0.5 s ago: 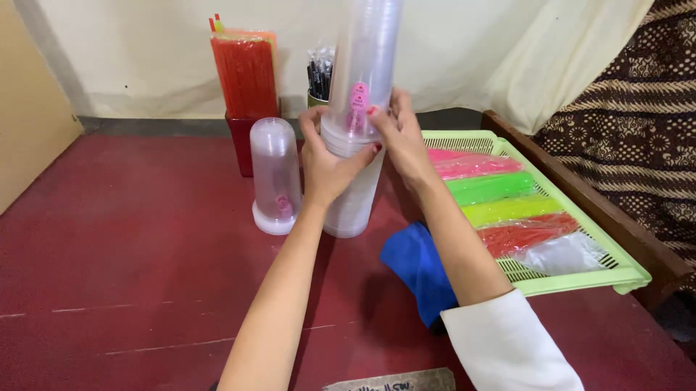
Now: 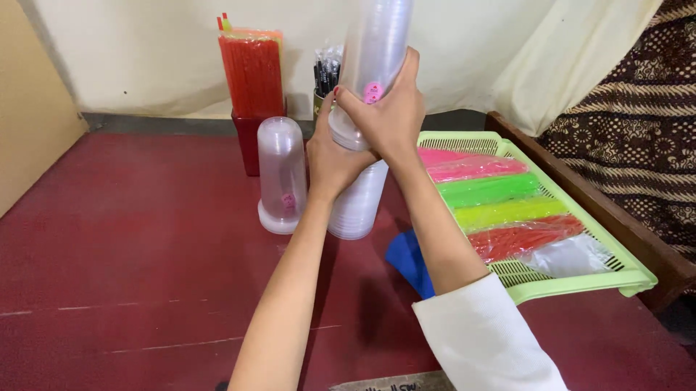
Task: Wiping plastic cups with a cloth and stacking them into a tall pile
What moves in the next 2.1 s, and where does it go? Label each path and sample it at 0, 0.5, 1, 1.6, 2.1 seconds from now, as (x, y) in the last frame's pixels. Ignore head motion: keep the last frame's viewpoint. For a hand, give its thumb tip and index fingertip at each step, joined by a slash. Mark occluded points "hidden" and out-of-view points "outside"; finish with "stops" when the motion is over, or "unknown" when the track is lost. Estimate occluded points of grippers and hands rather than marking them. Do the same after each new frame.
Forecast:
left hand: (382, 148)/(333, 89) (382, 147)/(337, 92) (383, 145)/(341, 102) (384, 148)/(339, 96) (385, 148)/(312, 88)
right hand: (341, 89)/(391, 61) (368, 105)/(355, 80) (355, 85)/(418, 26) (365, 93)/(364, 54) (353, 102)/(419, 34)

